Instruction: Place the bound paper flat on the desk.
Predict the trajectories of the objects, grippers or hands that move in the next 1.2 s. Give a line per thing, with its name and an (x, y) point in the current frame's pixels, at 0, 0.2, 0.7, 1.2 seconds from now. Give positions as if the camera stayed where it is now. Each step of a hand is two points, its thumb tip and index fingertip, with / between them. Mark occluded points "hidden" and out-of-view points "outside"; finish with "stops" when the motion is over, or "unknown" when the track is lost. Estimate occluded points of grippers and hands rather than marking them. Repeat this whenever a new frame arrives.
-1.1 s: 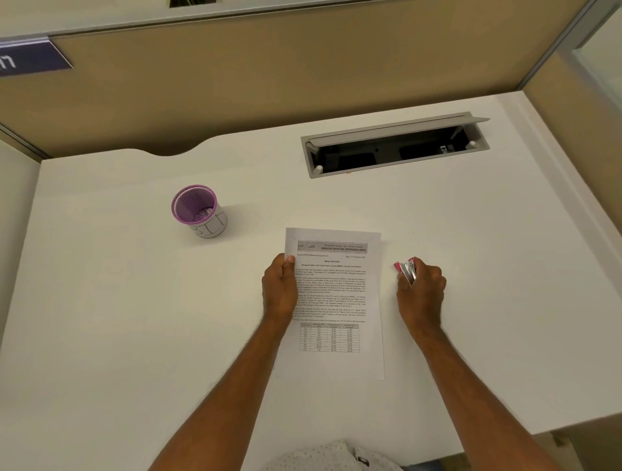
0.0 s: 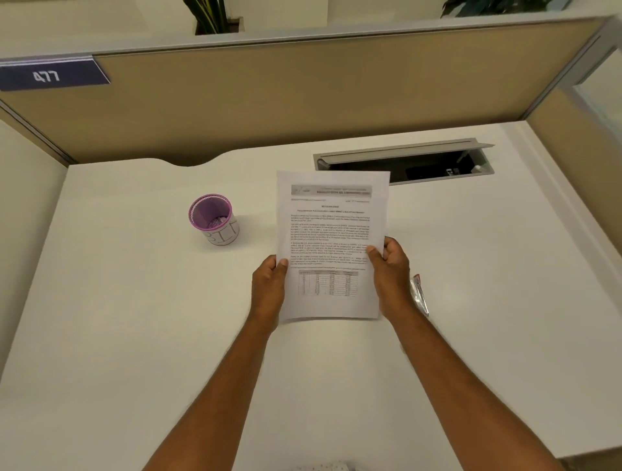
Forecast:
stapled printed paper sheets: (330, 245) (322, 252) (312, 265) (312, 265)
left hand: (283, 261)/(292, 265) (276, 265)/(284, 275) (278, 273)/(270, 267) (278, 280)/(274, 270)
right hand: (370, 249)/(369, 240) (362, 253)/(363, 242) (358, 274)/(357, 253) (353, 278)/(355, 257)

